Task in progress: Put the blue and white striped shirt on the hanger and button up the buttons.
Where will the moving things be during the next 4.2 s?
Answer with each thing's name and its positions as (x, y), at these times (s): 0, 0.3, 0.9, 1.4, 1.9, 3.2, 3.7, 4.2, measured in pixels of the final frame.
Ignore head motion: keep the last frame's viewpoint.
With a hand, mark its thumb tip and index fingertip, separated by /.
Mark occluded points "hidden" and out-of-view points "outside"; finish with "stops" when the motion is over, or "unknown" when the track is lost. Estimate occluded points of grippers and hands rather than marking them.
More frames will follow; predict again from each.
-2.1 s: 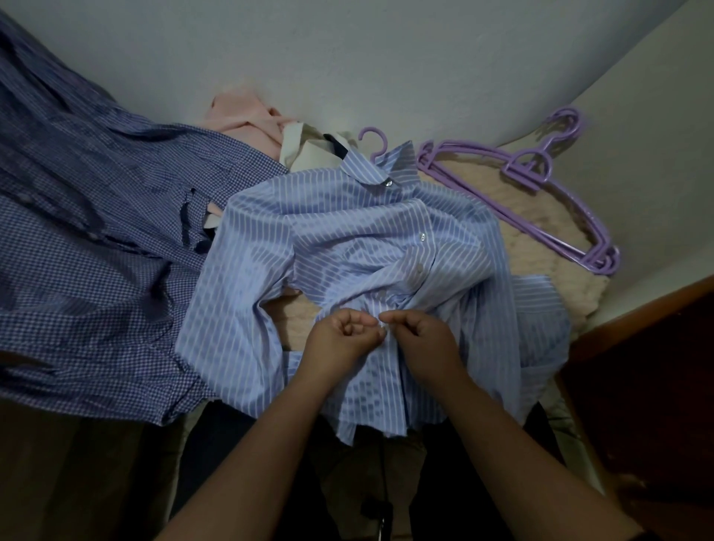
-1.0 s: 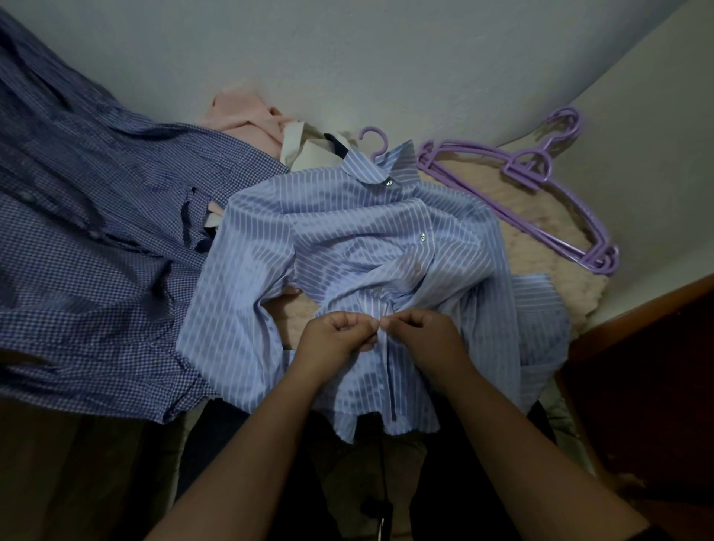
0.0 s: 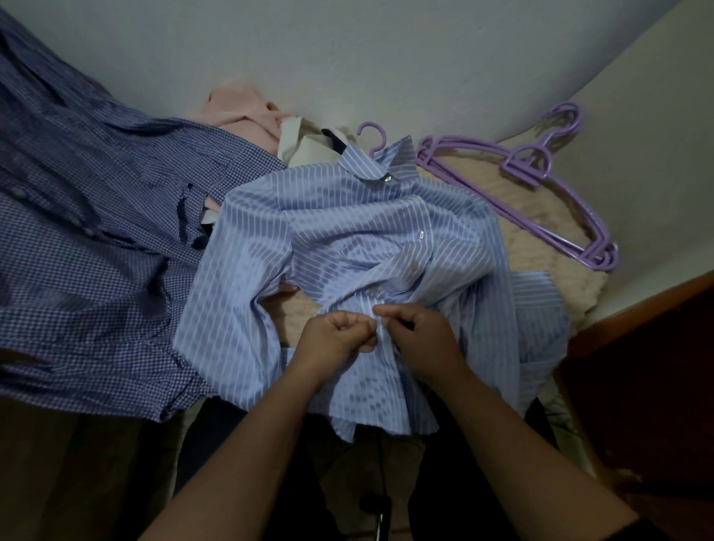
blue and white striped shirt: (371, 270) (371, 269) (377, 275) (378, 239) (376, 255) (377, 271) (376, 277) (375, 276)
purple plastic hanger: (376, 148) (376, 148) (376, 148) (376, 148) (376, 163) (361, 163) (362, 170) (370, 173)
left hand: (370, 323)/(376, 329) (370, 325)/(376, 330) (380, 213)/(379, 207) (370, 130)/(361, 135) (348, 158)/(369, 159) (317, 164)/(343, 138) (324, 174)/(350, 137) (313, 155)/(341, 138)
right hand: (388, 318)/(376, 306) (384, 322)/(376, 308) (399, 222)/(395, 212) (407, 118)/(403, 122) (412, 164)/(395, 154) (417, 175)/(407, 136) (408, 172)/(381, 151) (407, 172)/(406, 156)

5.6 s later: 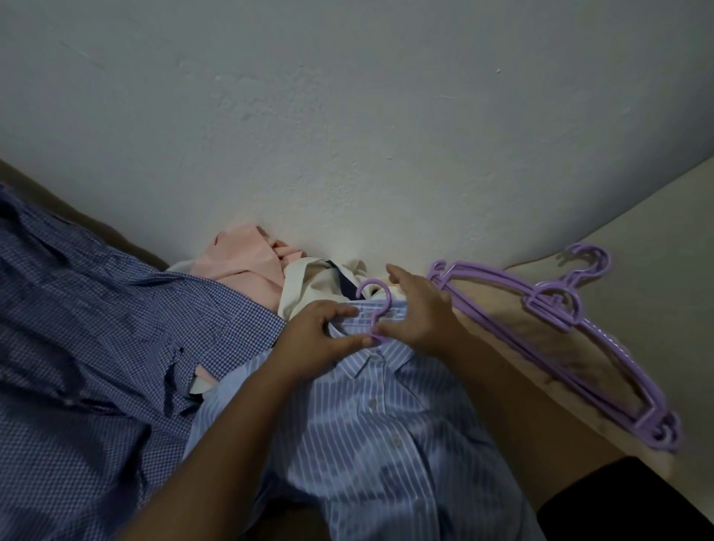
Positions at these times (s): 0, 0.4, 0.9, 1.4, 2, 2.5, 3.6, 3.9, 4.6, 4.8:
blue and white striped shirt: (374, 446) (375, 443) (412, 486) outside hidden hidden hidden hidden outside hidden
purple plastic hanger: (376, 326) (372, 315) (401, 231) hidden hidden hidden hidden hidden hidden hidden
left hand: (377, 337)/(357, 306) (352, 305)/(359, 294) (307, 151)/(314, 243) unknown
right hand: (372, 323)/(388, 262) (367, 312)/(375, 239) (405, 196)/outside unknown

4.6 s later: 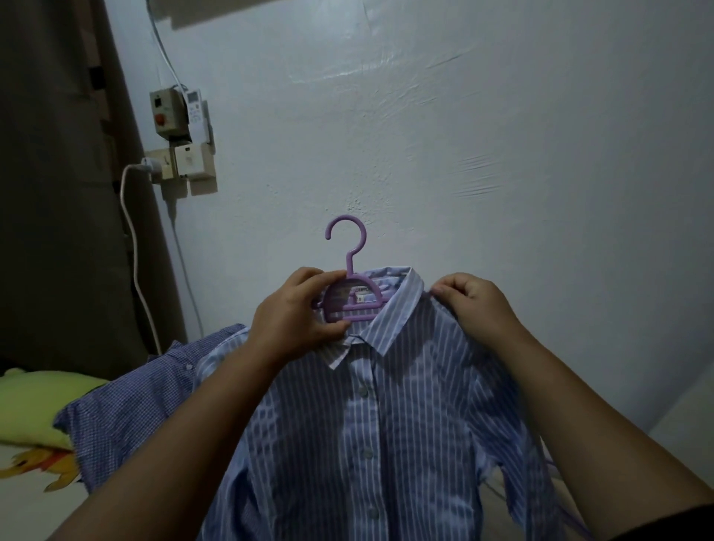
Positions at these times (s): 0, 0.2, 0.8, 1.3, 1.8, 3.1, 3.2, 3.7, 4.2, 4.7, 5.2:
blue and white striped shirt: (368, 429) (368, 432) (371, 437) (376, 439) (382, 449) (348, 415) (341, 412) (316, 408) (285, 405) (245, 405) (216, 433)
purple plastic hanger: (353, 296) (357, 297) (358, 294) (359, 296) (369, 306) (326, 265) (318, 257) (287, 248) (247, 258) (180, 286) (140, 337)
left hand: (347, 324)/(342, 270) (353, 324)/(348, 270) (356, 316)/(347, 265) (357, 320)/(348, 268) (368, 331)/(362, 278) (323, 292)/(314, 237) (315, 285)/(306, 230) (284, 277)/(271, 218) (249, 277)/(231, 228) (183, 298)/(161, 269) (148, 344)/(130, 333)
right hand: (435, 286)/(431, 294) (425, 276)/(418, 283) (401, 300)/(403, 303) (411, 314)/(425, 288) (430, 310)/(428, 281) (456, 313)/(472, 269) (460, 308)/(469, 272) (402, 301)/(411, 262) (337, 306)/(350, 271) (260, 334)/(273, 306) (214, 364)/(226, 337)

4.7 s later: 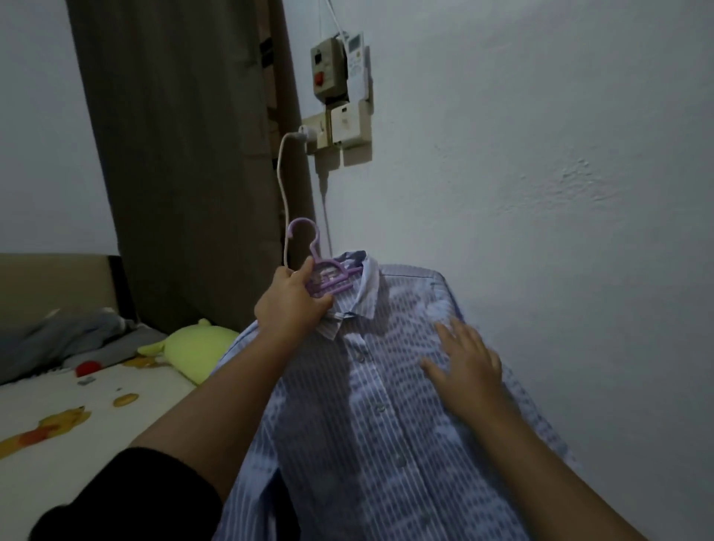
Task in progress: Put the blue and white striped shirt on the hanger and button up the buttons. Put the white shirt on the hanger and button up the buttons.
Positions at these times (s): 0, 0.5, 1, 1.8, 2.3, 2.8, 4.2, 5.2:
blue and white striped shirt: (385, 424) (350, 440) (362, 479) stops
purple plastic hanger: (327, 276) (285, 325) (282, 342) (282, 342) hidden hidden hidden hidden
left hand: (329, 289)/(308, 252) (291, 333)/(276, 317) (380, 390)/(367, 348) outside outside outside outside outside
right hand: (419, 352)/(437, 315) (358, 379)/(373, 343) (396, 408)/(413, 367) outside outside outside outside outside

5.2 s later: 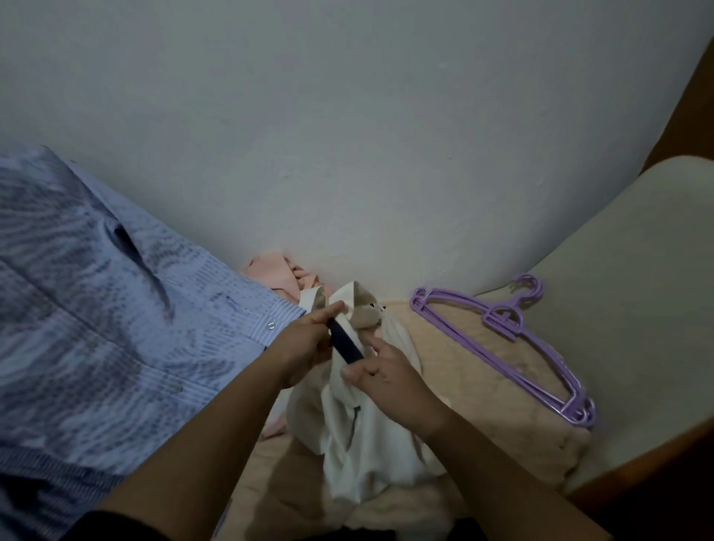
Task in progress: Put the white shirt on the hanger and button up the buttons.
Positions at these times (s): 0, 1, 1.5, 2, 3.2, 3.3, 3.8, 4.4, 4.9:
white shirt with navy trim: (357, 413) (420, 362) (427, 378) (435, 425) hidden hidden hidden (384, 402) (414, 423)
left hand: (324, 334)/(346, 308) (401, 247)/(405, 232) (359, 211)/(397, 228) (384, 172)/(465, 184) (271, 125)/(362, 3) outside unknown
right hand: (340, 368)/(336, 372) (523, 258)/(473, 282) (617, 222)/(537, 242) (477, 287)/(447, 285) outside unknown

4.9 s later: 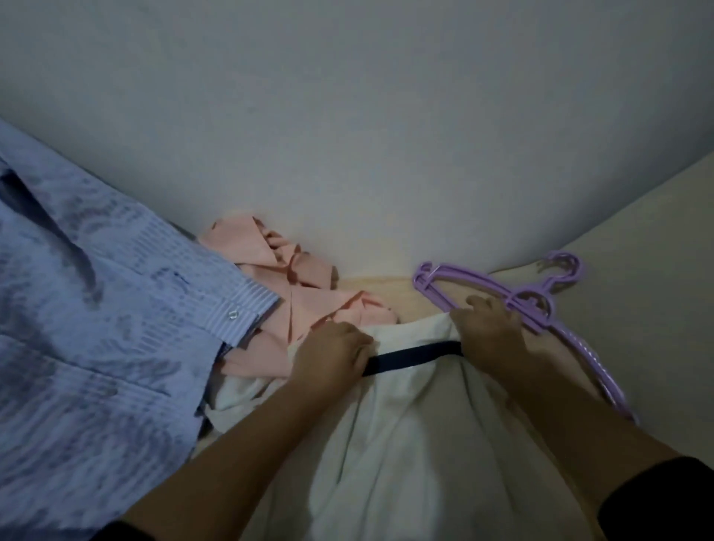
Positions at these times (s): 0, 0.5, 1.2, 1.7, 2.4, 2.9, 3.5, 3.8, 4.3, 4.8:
white shirt with navy trim: (413, 441) (414, 459) (433, 459) stops
bunch of purple hangers: (530, 318) (530, 318) (530, 318) (531, 325) (527, 320) (527, 325) (527, 326) (526, 326) (514, 320) (521, 329)
left hand: (366, 344)/(372, 342) (403, 395)/(372, 339) (426, 397)/(395, 351) (426, 402)/(394, 349) (430, 397)/(397, 346) (429, 397)/(396, 346) (428, 398)/(397, 347) stops
right hand: (469, 325)/(464, 324) (447, 374)/(453, 354) (527, 394)/(568, 361) (546, 381)/(572, 351) (545, 393)/(566, 358) (579, 361)/(574, 345) (554, 403)/(575, 361) (560, 406)/(579, 368) (553, 411)/(573, 367) (567, 408)/(586, 366)

